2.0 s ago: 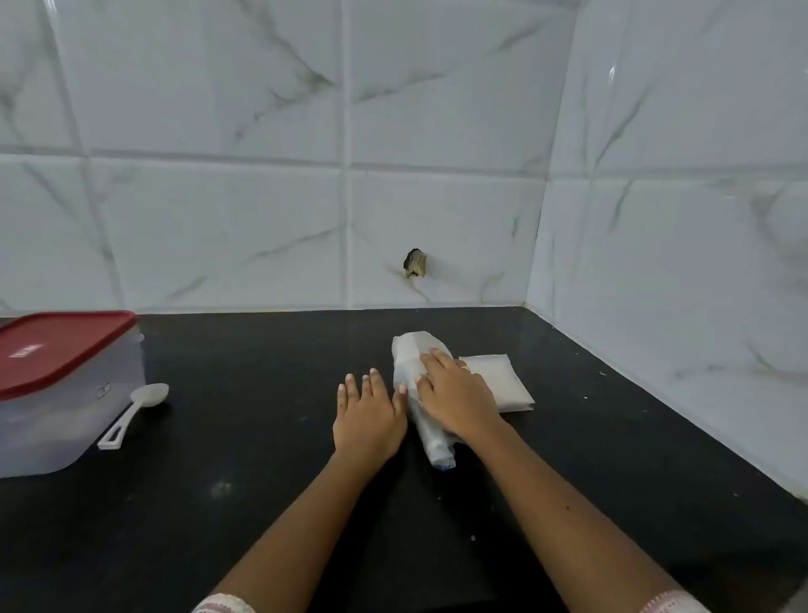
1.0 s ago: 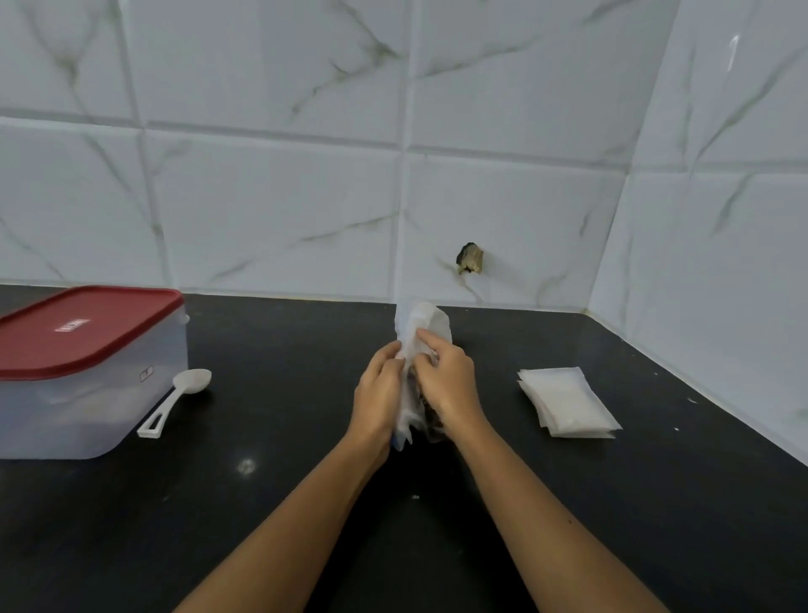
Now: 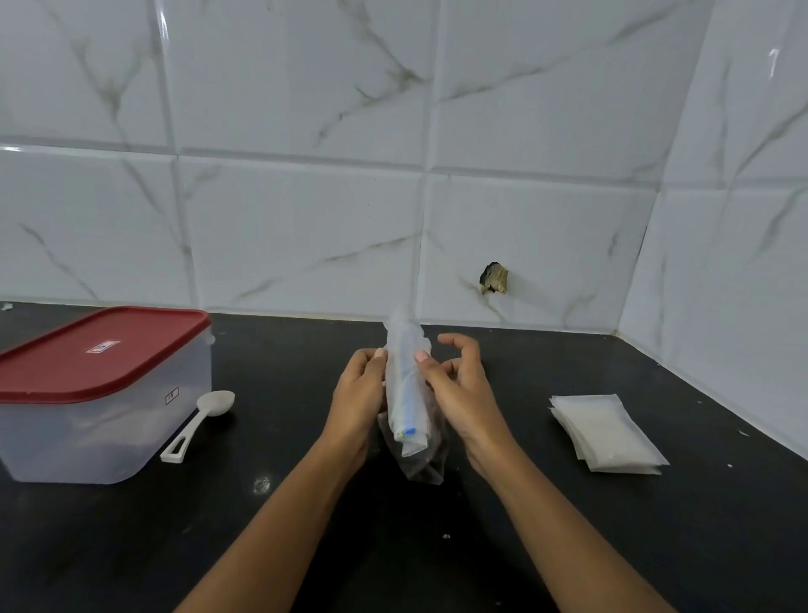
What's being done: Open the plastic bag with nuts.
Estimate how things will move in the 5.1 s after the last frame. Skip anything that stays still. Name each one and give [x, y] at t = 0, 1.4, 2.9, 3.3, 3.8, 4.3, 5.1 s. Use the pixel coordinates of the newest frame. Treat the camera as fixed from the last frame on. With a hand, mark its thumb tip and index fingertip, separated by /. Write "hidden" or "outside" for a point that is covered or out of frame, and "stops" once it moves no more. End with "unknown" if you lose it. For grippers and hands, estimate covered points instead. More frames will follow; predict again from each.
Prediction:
large zip bag of nuts: [410, 402] [430, 414] [415, 405] [417, 405] [420, 420] stops
left hand: [387, 350]/[400, 359] [424, 356]/[421, 350] [381, 360]/[379, 372] [363, 372]/[381, 371] [384, 359]/[395, 376] [378, 342]/[397, 381] [403, 381]/[372, 356]
right hand: [418, 353]/[426, 343] [426, 346]/[425, 363] [434, 362]/[448, 374] [479, 377]/[466, 375] [446, 362]/[458, 367] [472, 362]/[469, 365] [446, 373]/[439, 355]

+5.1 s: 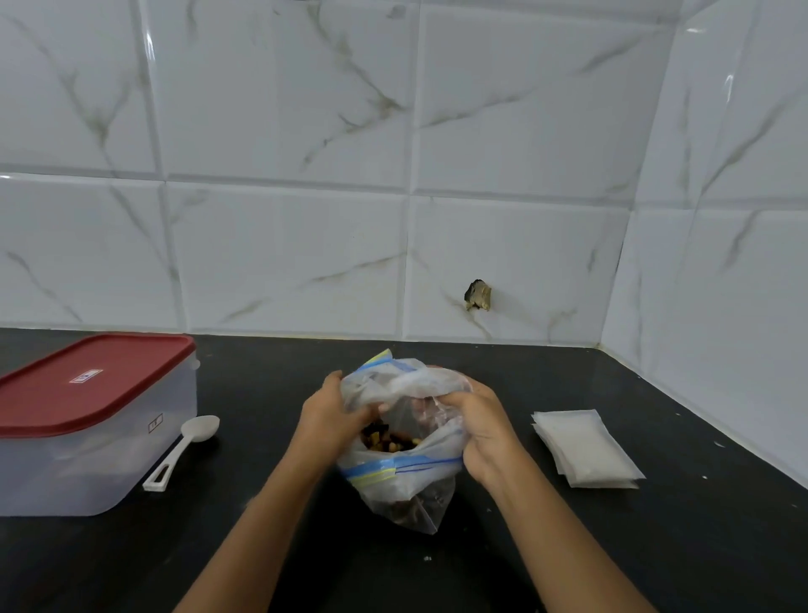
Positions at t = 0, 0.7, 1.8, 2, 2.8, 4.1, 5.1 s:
large zip bag of nuts: [403, 442] [395, 441] [399, 441] [395, 435] [405, 400] [422, 406] [410, 432]
left hand: [386, 402]/[356, 377] [360, 394]/[374, 400] [364, 388]/[357, 400] [370, 379]/[363, 368] [381, 410]/[382, 410] [397, 452]/[406, 425] [391, 452]/[372, 394]
right hand: [427, 393]/[419, 376] [414, 385]/[413, 377] [413, 396]/[417, 345] [418, 402]/[399, 396] [441, 406]/[435, 405] [460, 452]/[451, 412] [425, 452]/[431, 406]

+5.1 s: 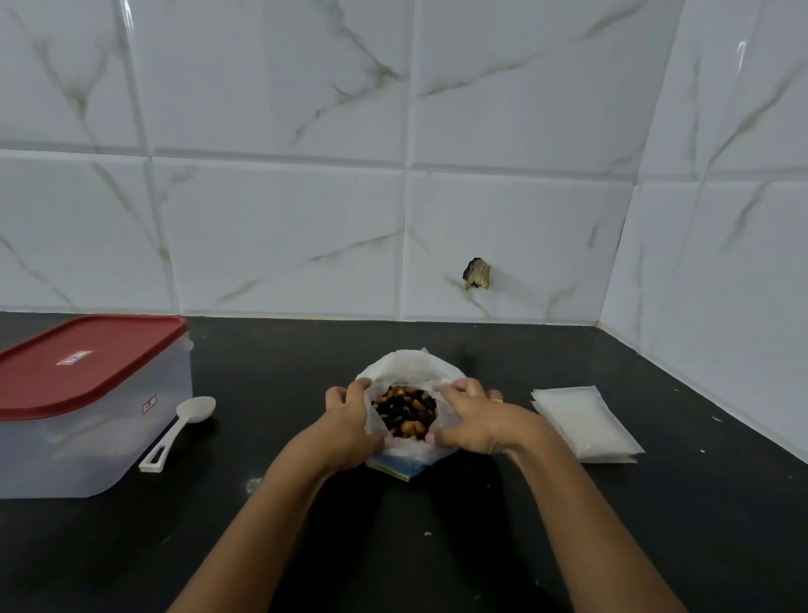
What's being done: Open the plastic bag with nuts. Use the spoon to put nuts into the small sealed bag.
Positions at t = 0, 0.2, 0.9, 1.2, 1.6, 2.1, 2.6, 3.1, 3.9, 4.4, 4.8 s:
large zip bag of nuts: [409, 411] [413, 418] [441, 414] [450, 411] [453, 413] [453, 413] [462, 411] stops
small clear zip bag: [587, 422] [587, 422] [587, 422] [587, 422] [587, 422] [587, 422] [587, 422] [587, 422] [586, 414] [532, 365] [359, 357]
left hand: [390, 430]/[371, 374] [397, 443]/[373, 376] [425, 428]/[396, 371] [459, 427]/[415, 358] [462, 439]/[416, 367] [448, 429]/[417, 366] [439, 391]/[416, 357] [537, 379]/[511, 348] [577, 423]/[540, 403] [530, 372]/[500, 326] [344, 357]/[330, 327]
right hand: [424, 431]/[430, 385] [434, 445]/[438, 389] [471, 417]/[459, 382] [495, 395]/[468, 368] [458, 406]/[454, 400] [458, 390]/[455, 395] [485, 367]/[465, 365] [562, 357]/[538, 347] [609, 397]/[599, 391] [546, 363]/[543, 348] [398, 344]/[391, 334]

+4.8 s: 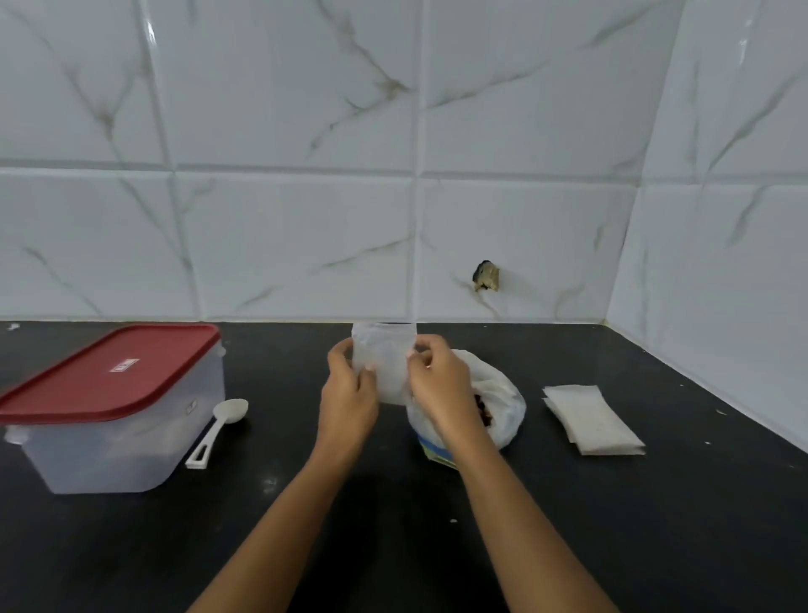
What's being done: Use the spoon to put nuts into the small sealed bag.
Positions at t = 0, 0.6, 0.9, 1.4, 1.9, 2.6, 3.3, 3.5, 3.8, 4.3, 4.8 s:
small clear zip bag: [384, 360] [370, 403] [375, 406] [350, 394] [338, 427] [375, 424] [375, 424] [375, 420] [390, 394] [403, 395] [404, 398]
white plastic spoon: [217, 427] [217, 427] [217, 427] [217, 427] [203, 451] [281, 381] [399, 353] [401, 353] [422, 360] [424, 362] [438, 355]
left hand: [368, 360]/[353, 332] [354, 405]/[343, 377] [361, 407]/[347, 380] [350, 409]/[342, 387] [265, 423]/[230, 386] [277, 388]/[270, 362] [388, 401]/[321, 379] [397, 408]/[328, 378] [407, 404]/[379, 344] [435, 419]/[402, 351] [430, 413]/[418, 382]
right hand: [418, 347]/[410, 338] [410, 411]/[401, 398] [425, 411]/[414, 395] [363, 409]/[361, 392] [350, 394]/[344, 383] [290, 386]/[274, 378] [391, 367]/[396, 351] [398, 367]/[394, 349] [411, 367]/[413, 346] [412, 378]/[407, 358] [421, 357]/[424, 355]

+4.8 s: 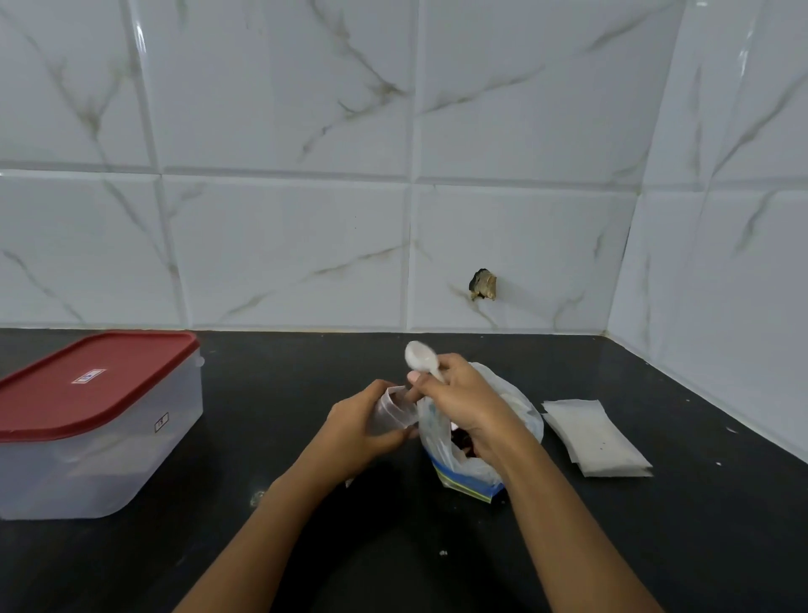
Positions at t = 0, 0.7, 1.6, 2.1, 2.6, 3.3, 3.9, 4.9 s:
large zip bag of nuts: [477, 442] [477, 442] [478, 425] [466, 434] [466, 434] [466, 434] [466, 434] [467, 420]
small clear zip bag: [393, 413] [419, 433] [434, 440] [412, 424] [415, 421] [402, 411] [397, 412] [425, 427]
white plastic spoon: [431, 367] hidden [488, 416] [498, 412] [494, 394] [421, 380] [479, 364] [478, 410]
left hand: [421, 429]/[410, 396] [453, 436]/[415, 399] [466, 441]/[437, 390] [449, 423]/[411, 383] [449, 430]/[429, 376] [435, 412]/[415, 369] [429, 396]/[406, 367] [447, 423]/[432, 389]
right hand: [412, 368]/[415, 366] [497, 398]/[492, 399] [497, 414]/[490, 427] [509, 409]/[498, 417] [500, 397]/[490, 396] [439, 388]/[413, 366] [491, 356]/[478, 342] [492, 403]/[478, 402]

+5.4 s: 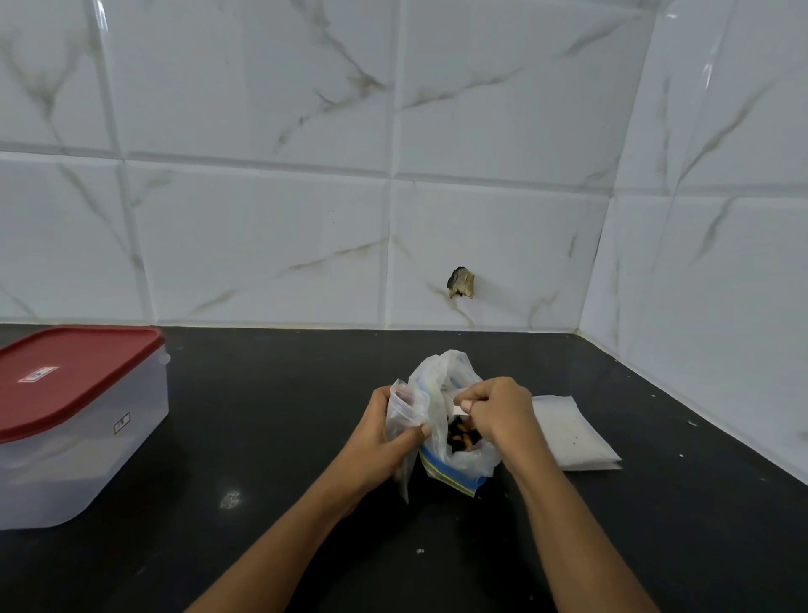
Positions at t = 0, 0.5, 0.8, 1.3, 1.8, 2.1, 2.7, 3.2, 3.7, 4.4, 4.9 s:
small clear zip bag: [405, 425] [406, 422] [396, 416] [398, 413] [379, 413] [378, 411] [394, 414] [399, 420] [410, 426] [406, 425] [396, 413]
white plastic spoon: [457, 411] [455, 413] [469, 402] [457, 372] [395, 385] [395, 383] [472, 405] [458, 417] [458, 411] [465, 423] [480, 406]
left hand: [429, 420]/[419, 385] [431, 420]/[416, 384] [437, 412]/[403, 381] [442, 428]/[413, 389] [418, 408]/[401, 381] [416, 403]/[396, 371] [431, 415]/[400, 380] [417, 426]/[399, 383] [431, 436]/[422, 388] [428, 426]/[413, 390] [439, 423]/[407, 382]
right hand: [470, 399]/[455, 396] [459, 403]/[443, 399] [482, 401]/[476, 406] [476, 367]/[459, 363] [409, 378]/[386, 359] [416, 398]/[391, 370] [494, 403]/[481, 393] [479, 411]/[466, 409] [472, 411]/[464, 411] [466, 416]/[458, 424] [487, 402]/[472, 411]

